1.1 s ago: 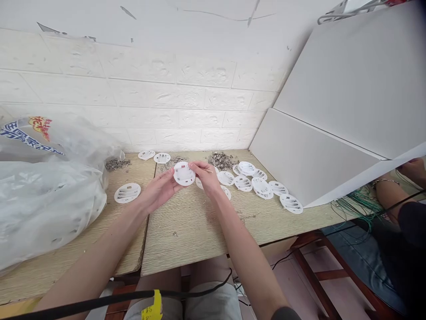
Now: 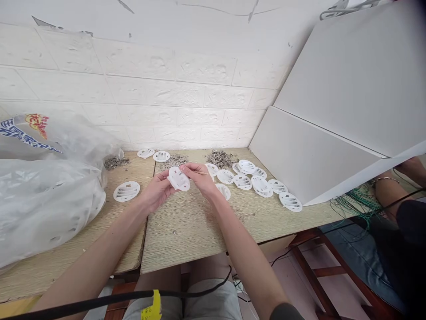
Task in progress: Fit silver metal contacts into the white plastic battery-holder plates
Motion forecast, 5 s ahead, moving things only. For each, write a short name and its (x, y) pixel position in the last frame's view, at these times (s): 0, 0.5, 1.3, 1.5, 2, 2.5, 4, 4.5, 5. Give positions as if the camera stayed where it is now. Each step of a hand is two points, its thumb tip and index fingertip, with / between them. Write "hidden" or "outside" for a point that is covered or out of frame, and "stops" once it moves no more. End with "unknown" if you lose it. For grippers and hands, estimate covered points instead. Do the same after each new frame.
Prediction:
white plastic battery-holder plate: (178, 179) (176, 176) (177, 174) (178, 174) (186, 165) (185, 166) (184, 169) (181, 178) (178, 184)
left hand: (181, 176)/(180, 171) (176, 169)/(170, 171) (176, 168)/(175, 168) (173, 167)/(172, 168) (173, 166)/(172, 171) (177, 172)/(171, 172) (181, 179)/(182, 181) (170, 169)/(172, 168) (174, 178)/(175, 178)
right hand: (180, 166)/(177, 170) (178, 168)/(175, 172) (181, 166)/(179, 169) (182, 165)/(181, 168) (191, 160)/(190, 163) (190, 161)/(189, 163) (190, 162)/(189, 165) (183, 167)/(183, 170) (175, 174)/(175, 177)

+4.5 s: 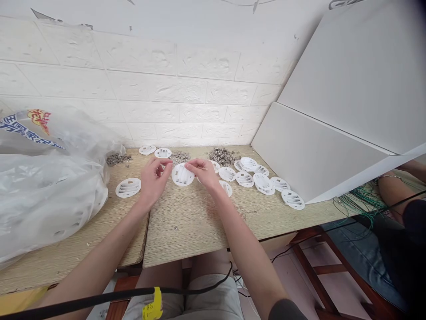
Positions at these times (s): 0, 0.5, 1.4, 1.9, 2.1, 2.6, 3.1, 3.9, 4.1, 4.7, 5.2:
white plastic battery-holder plate: (182, 175) (179, 181) (168, 211) (165, 214) (167, 214) (163, 184) (170, 173) (171, 178) (174, 178) stops
left hand: (172, 165)/(174, 165) (176, 175)/(177, 175) (169, 204)/(171, 209) (169, 205)/(172, 207) (168, 206)/(171, 208) (171, 171)/(172, 178) (174, 174)/(173, 173) (175, 174)/(170, 171) (176, 173)/(173, 172) (178, 177)/(175, 174) (179, 169)/(178, 170)
right hand: (185, 164)/(184, 166) (177, 171)/(177, 174) (196, 157)/(192, 162) (193, 159)/(190, 164) (195, 158)/(192, 162) (216, 146)/(199, 156) (205, 161)/(198, 159) (218, 159)/(214, 157) (219, 160)/(214, 160) (218, 162)/(214, 161) (220, 152)/(214, 150)

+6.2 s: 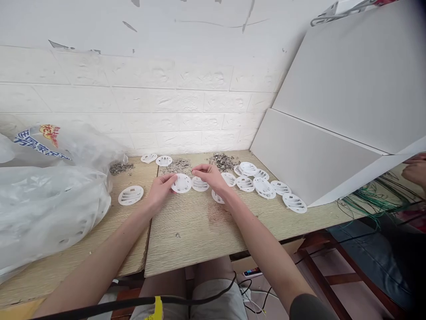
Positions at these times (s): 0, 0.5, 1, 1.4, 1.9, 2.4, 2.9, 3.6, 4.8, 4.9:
left hand: (181, 175)/(182, 177) (183, 176)/(183, 179) (183, 176)/(184, 179) (185, 176)/(186, 180) (178, 177)/(180, 176) (175, 176)/(178, 179) (172, 175)/(177, 179) (173, 176)/(180, 180) (187, 178)/(186, 180) (188, 179)/(185, 180)
right hand: (192, 172)/(192, 173) (191, 174)/(192, 174) (190, 173)/(190, 172) (188, 175)/(187, 175) (188, 170)/(187, 167) (181, 175)/(182, 175) (182, 176)/(183, 179) (184, 177)/(183, 181) (188, 179)/(187, 182) (188, 180)/(186, 183)

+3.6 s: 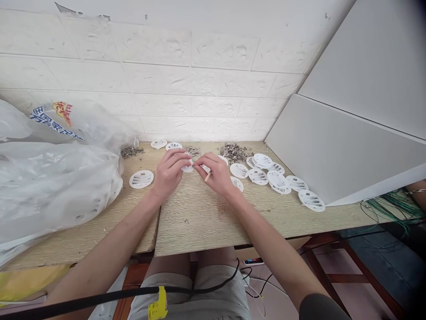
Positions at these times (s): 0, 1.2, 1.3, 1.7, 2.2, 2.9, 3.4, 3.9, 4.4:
white plastic battery-holder plate: (187, 165) (195, 176) (194, 177) (195, 177) (193, 177) (194, 174) (195, 176) (195, 179) (199, 165)
left hand: (184, 162)/(191, 167) (199, 166)/(196, 167) (199, 167)/(195, 168) (199, 166)/(196, 168) (199, 166)/(196, 168) (196, 163)/(196, 167) (200, 167)/(198, 167) (199, 171)/(196, 170) (198, 165)/(199, 155)
right hand: (196, 165)/(194, 168) (199, 166)/(197, 170) (198, 168)/(196, 170) (196, 168)/(195, 168) (195, 167)/(195, 168) (197, 166)/(197, 167) (196, 167)/(201, 162) (195, 169)/(199, 165) (202, 159)/(205, 157)

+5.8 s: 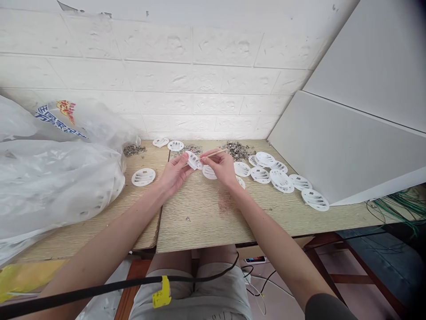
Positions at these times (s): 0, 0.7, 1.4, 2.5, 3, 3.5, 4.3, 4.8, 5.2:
left hand: (188, 151)/(194, 154) (188, 150)/(190, 154) (190, 153)/(189, 154) (184, 149)/(188, 150) (180, 148)/(189, 153) (185, 152)/(188, 155) (189, 154)/(189, 154) (186, 152)/(187, 154) (190, 155)/(187, 157)
right hand: (200, 158)/(202, 157) (201, 156)/(200, 157) (201, 156)/(199, 157) (207, 149)/(203, 151) (202, 153)/(199, 157) (198, 157)/(197, 157) stops

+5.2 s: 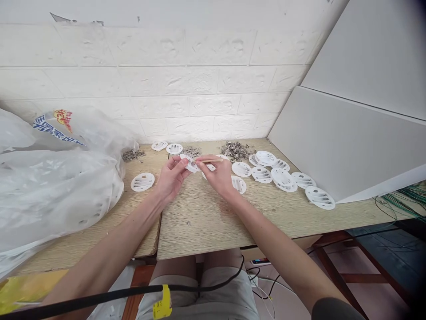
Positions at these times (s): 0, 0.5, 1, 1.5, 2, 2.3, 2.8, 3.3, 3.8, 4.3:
thin wooden stick: (209, 161) (215, 155) (216, 155) (204, 167) (194, 178) stops
left hand: (187, 158)/(184, 160) (184, 156)/(187, 156) (176, 150)/(188, 156) (183, 156)/(182, 171) (184, 160)/(181, 174) (182, 159)/(181, 173) (184, 157)/(182, 172) (184, 157)/(183, 172) (187, 159)/(185, 172) (183, 159)/(185, 172)
right hand: (196, 161)/(193, 162) (200, 157)/(199, 158) (203, 154)/(202, 157) (197, 169)/(193, 166) (199, 178)/(197, 182) (197, 178)/(194, 178) (196, 177)/(195, 179) (197, 179)/(197, 183) stops

